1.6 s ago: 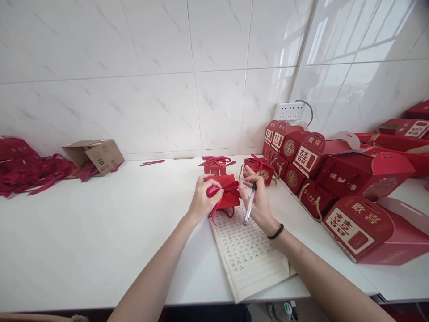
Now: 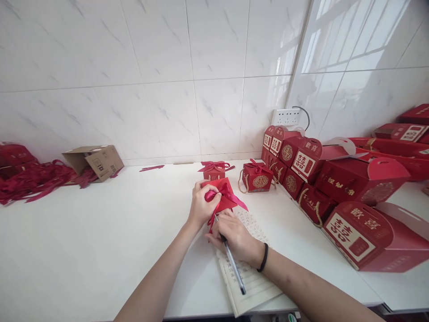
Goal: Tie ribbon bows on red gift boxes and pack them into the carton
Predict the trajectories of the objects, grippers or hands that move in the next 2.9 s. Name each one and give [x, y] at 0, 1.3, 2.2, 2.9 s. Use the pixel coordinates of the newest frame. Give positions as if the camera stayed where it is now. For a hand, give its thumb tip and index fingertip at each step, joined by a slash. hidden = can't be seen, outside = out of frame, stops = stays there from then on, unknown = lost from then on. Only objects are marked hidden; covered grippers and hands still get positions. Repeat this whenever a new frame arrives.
clear pen with black grip: [232, 262] [255, 209] [262, 203] [265, 201]
right hand: [211, 228]/[220, 239] [236, 196]/[247, 193] [238, 188]/[246, 191] [240, 189]/[248, 190]

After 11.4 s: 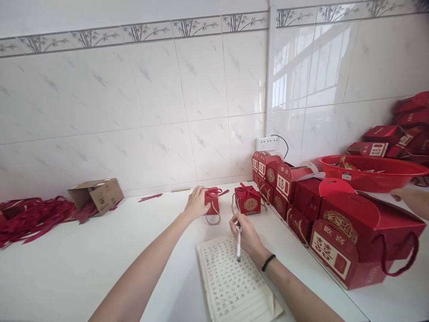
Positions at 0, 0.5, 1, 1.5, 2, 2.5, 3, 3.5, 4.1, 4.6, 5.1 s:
small red gift box with ribbon bow and gold cord handles: [212, 201] [210, 202] [212, 212] [215, 217] [214, 221] [213, 219] [214, 220] [213, 219] [215, 221] stops
clear pen with black grip: [239, 241] [238, 241] [236, 220] [243, 219] [238, 230] [236, 224] [238, 223] [243, 220] [245, 219] [250, 213] [253, 211]
left hand: [208, 203]/[209, 191] [210, 201]/[209, 190] [216, 224]/[202, 205] [215, 225]/[210, 209] [214, 220]/[213, 217] [213, 219]/[214, 219] [212, 216]/[213, 217] [212, 216]/[213, 217] [213, 220]/[213, 218] stops
right hand: [231, 221]/[233, 225] [232, 222]/[232, 225] [227, 208]/[228, 209] [230, 210]/[234, 208] [227, 214]/[232, 212] [224, 214]/[230, 212] [223, 219]/[230, 217] [229, 228]/[237, 223] [225, 215]/[232, 215] [228, 211]/[234, 210] [233, 205]/[241, 205]

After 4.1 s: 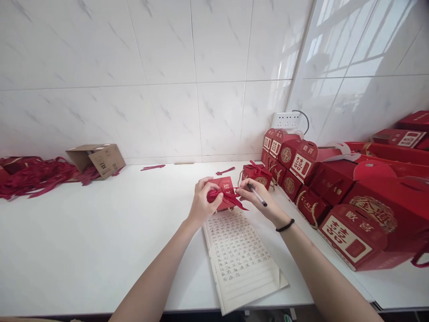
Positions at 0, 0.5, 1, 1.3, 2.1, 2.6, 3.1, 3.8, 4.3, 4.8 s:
clear pen with black grip: [257, 195] [264, 189] [266, 187] [254, 201] [241, 212] [240, 208] [238, 209] stops
left hand: [220, 192]/[219, 190] [220, 191]/[221, 191] [221, 191]/[222, 192] [221, 191]/[221, 191] [218, 200]/[218, 184] [218, 196]/[209, 198] [215, 204]/[204, 208] [208, 189]/[208, 192] [218, 189]/[218, 193] [217, 188]/[214, 188]
right hand: [235, 189]/[242, 189] [239, 185]/[244, 184] [245, 179]/[252, 181] [233, 186]/[239, 182] [230, 194]/[229, 194] stops

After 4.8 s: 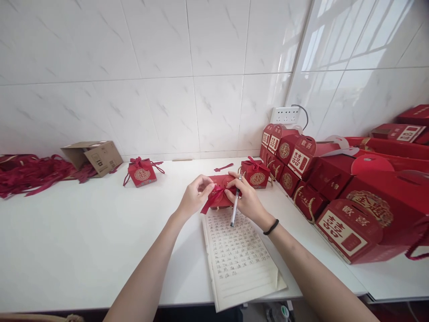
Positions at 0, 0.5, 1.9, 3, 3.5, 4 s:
clear pen with black grip: [235, 207] [235, 209] [235, 209] [254, 205] [222, 225] [218, 229]
right hand: [227, 190]/[228, 191] [227, 191]/[228, 193] [228, 192]/[227, 189] [232, 203]/[245, 199] [213, 213]/[213, 219] [211, 208]/[208, 216]

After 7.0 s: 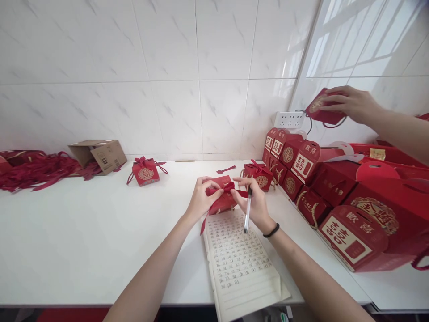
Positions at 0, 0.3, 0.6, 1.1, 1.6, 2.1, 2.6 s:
clear pen with black grip: [248, 210] [254, 204] [255, 202] [257, 198] stops
left hand: [221, 191]/[220, 192] [222, 191]/[217, 187] [215, 187]/[210, 191] [212, 185]/[211, 191] [214, 185]/[213, 193] [215, 188]/[214, 195] [215, 187]/[211, 195]

